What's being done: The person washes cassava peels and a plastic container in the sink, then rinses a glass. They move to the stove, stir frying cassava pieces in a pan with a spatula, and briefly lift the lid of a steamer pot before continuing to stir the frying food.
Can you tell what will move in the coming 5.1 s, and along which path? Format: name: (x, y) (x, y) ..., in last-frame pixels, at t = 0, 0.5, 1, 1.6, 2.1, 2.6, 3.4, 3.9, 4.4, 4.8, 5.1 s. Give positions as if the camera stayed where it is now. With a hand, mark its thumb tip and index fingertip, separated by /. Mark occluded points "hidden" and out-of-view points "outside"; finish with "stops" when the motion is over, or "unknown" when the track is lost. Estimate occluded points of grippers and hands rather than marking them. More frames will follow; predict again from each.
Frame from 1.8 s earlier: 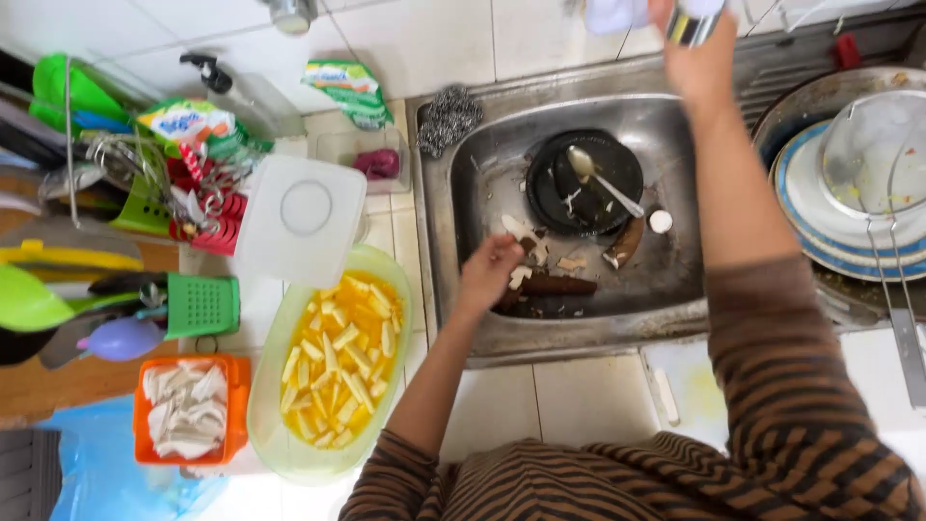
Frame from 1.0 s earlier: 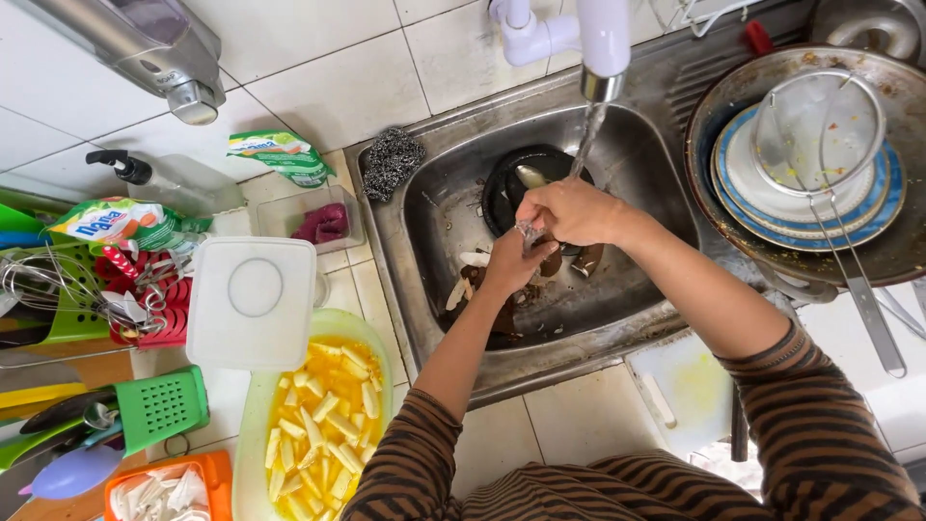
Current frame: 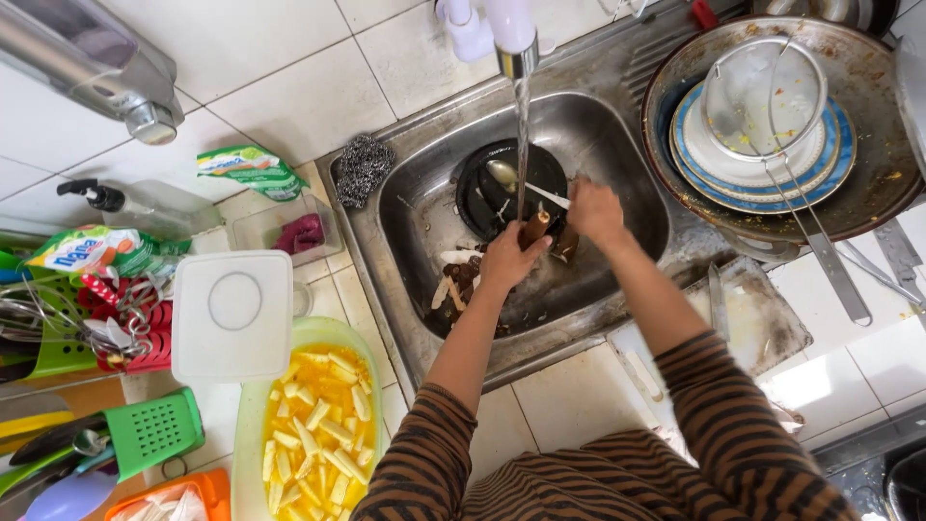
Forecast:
long brown cassava root: hidden (494, 243) (527, 240) (684, 228) (691, 222) (699, 214) stops
short brown cassava piece: (566, 242) (528, 224) (537, 245) (655, 248) (688, 250) stops
dirty wok holding plates and a strainer: (781, 130) (781, 130) (781, 130) (781, 130) (783, 134) (780, 137) (778, 122) (768, 109) (759, 117) stops
left hand: (551, 236)/(526, 226) (487, 221)/(473, 230) (540, 211)/(523, 228) (661, 224)/(648, 232) (691, 248)/(650, 240) (665, 251)/(632, 236) (642, 212)/(624, 187) (648, 230)/(635, 198) (508, 197)/(520, 203) (453, 195)/(476, 195) (477, 224)/(490, 240)
right hand: (566, 200)/(572, 197) (526, 248)/(548, 228) (551, 226)/(552, 219) (671, 266)/(698, 236) (720, 278)/(743, 254) (731, 267)/(747, 260) (764, 243)/(769, 231) (817, 232)/(808, 229) (541, 188)/(544, 175) (495, 204)/(504, 182) (496, 234)/(517, 222)

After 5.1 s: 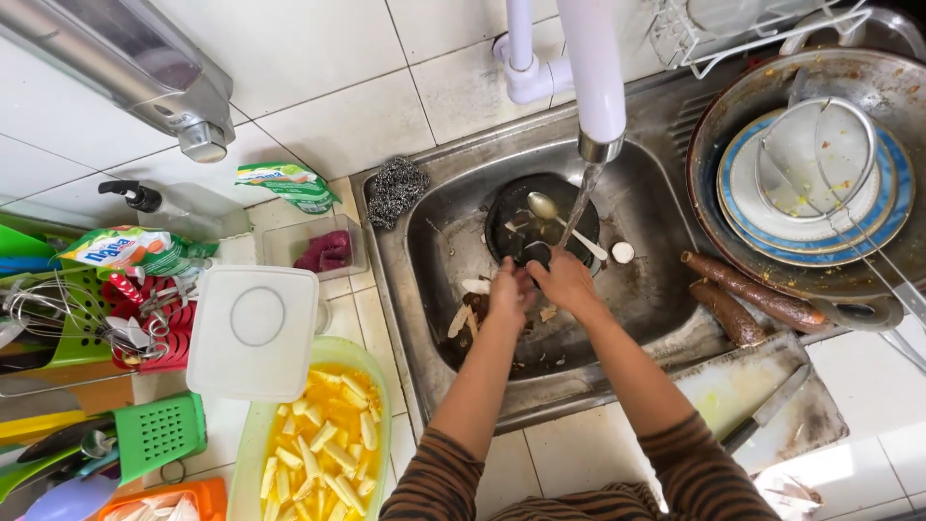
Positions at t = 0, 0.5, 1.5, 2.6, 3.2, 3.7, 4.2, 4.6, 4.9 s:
small black utensil: (537, 255) (590, 229) (673, 119) stops
bunch of cassava peels: (470, 316) (470, 316) (470, 316) (470, 316) (470, 316) (470, 316) (470, 316) (479, 337) (487, 337)
left hand: (509, 250)/(521, 267) (523, 217)/(531, 223) (511, 258)/(514, 261) (511, 286)/(500, 282) (504, 285)/(491, 285) (485, 268)/(482, 255) (474, 308)/(458, 287) (475, 298)/(466, 291) (480, 328)/(476, 323)
right hand: (528, 262)/(549, 252) (580, 229)/(594, 208) (564, 256)/(566, 251) (578, 221)/(601, 203) (582, 210)/(598, 210) (569, 59)/(578, 61) (597, 291)/(598, 244) (488, 343)/(485, 309) (480, 323)/(488, 308)

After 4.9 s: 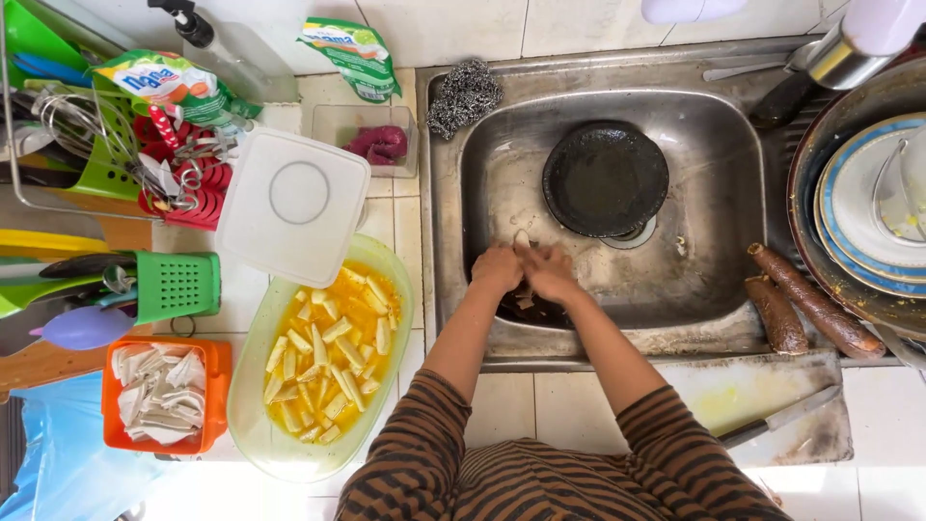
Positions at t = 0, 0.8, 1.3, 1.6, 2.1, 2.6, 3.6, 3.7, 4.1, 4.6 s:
bunch of cassava peels: (522, 278) (504, 343) (582, 299) (602, 326) (470, 461) outside (94, 461) stops
left hand: (511, 268)/(507, 262) (496, 262)/(491, 236) (527, 333)/(521, 318) (569, 403)/(556, 397) (383, 512)/(383, 502) (78, 520)/(34, 500) outside outside outside/(313, 486) (473, 404)/(470, 379)
right hand: (515, 263)/(524, 251) (482, 319)/(497, 297) (557, 248)/(568, 231) (603, 278)/(607, 272) (490, 408)/(491, 410) (33, 496)/(58, 505) (67, 513)/outside outside (451, 412)/(444, 400) (530, 244)/(527, 232)

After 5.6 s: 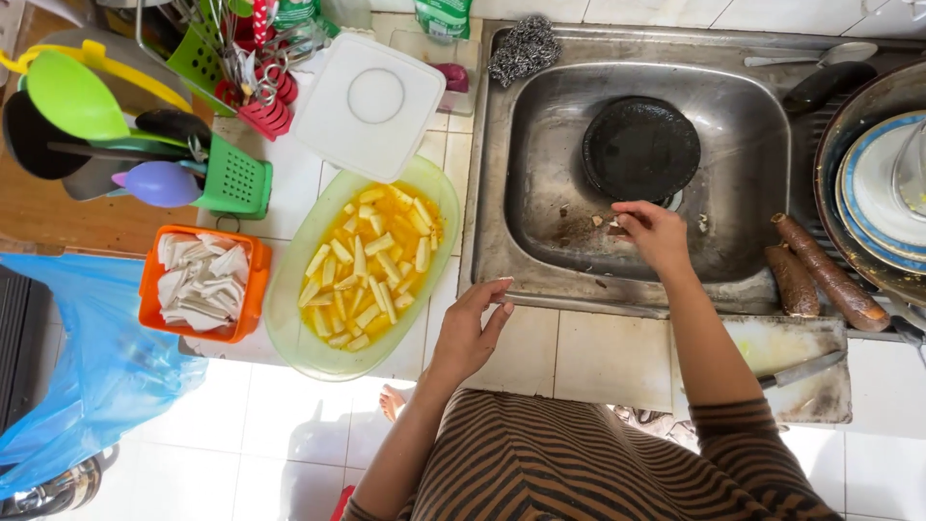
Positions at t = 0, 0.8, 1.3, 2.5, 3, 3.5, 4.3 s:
small brown peel scraps: (618, 224) (557, 255) (616, 268) hidden hidden hidden hidden
left hand: (510, 304)/(510, 283) (475, 359)/(474, 338) (479, 362)/(479, 342) outside (144, 421)/(154, 406) (501, 337)/(486, 304) (602, 230)/(596, 199)
right hand: (619, 221)/(614, 211) (567, 255)/(545, 257) (604, 269)/(601, 260) (52, 367)/(73, 362) (270, 300)/(245, 296) (777, 4)/(854, 3) (627, 139)/(623, 152)

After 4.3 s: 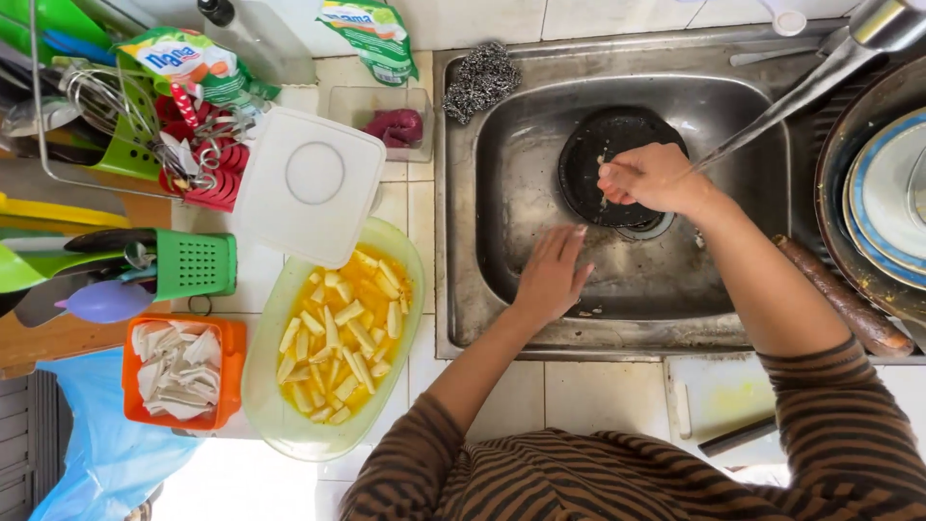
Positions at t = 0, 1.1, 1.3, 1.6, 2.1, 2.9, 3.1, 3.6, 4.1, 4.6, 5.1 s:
round black pan: (619, 165) (592, 182) (598, 174) stops
square translucent plastic lid: (308, 185) (308, 185) (308, 185) (308, 185) (308, 185) (516, 162) (603, 166) (711, 189) outside (624, 211) (684, 214)
clear drinking glass: hidden hidden hidden hidden hidden (327, 181) (327, 181) (327, 181) (327, 181) (318, 173) (464, 150)
left hand: (591, 264)/(582, 230) (529, 196)/(527, 209) (530, 185)/(532, 200) (545, 192)/(538, 196) (611, 187)/(600, 171) (539, 244)/(533, 227) (521, 237)/(530, 197) (673, 179)/(673, 164) (675, 206)/(645, 202) (340, 165)/(328, 164) (473, 177)/(475, 183)
right hand: (605, 173)/(603, 186) (627, 176)/(657, 147) (631, 167)/(659, 142) (630, 174)/(653, 151) (618, 150)/(618, 183) (584, 156)/(572, 151) (639, 169)/(650, 157) (744, 218)/(756, 197) outside (667, 225)/(683, 217) (719, 233)/(738, 229)

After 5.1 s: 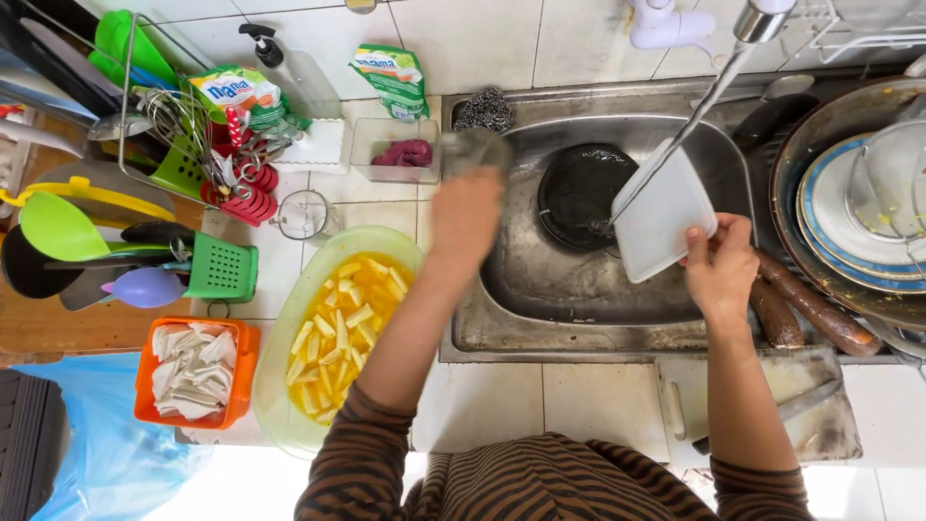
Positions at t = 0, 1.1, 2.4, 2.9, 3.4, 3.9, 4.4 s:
square translucent plastic lid: (664, 211) (691, 301) (391, 97) stops
clear drinking glass: (475, 156) (603, 195) (603, 195) (610, 205) (649, 251) (613, 382) (590, 284)
left hand: (481, 183)/(483, 189) (589, 243)/(617, 198) (431, 169)/(402, 165) (522, 275)/(517, 257) (486, 397)/(472, 364) (541, 375)/(501, 331) (532, 255)/(531, 232)
right hand: (696, 228)/(713, 225) (733, 279)/(737, 271) (524, 185)/(536, 149) (580, 214)/(636, 193) (613, 249)/(672, 222) (593, 410)/(628, 344) (565, 290)/(623, 259)

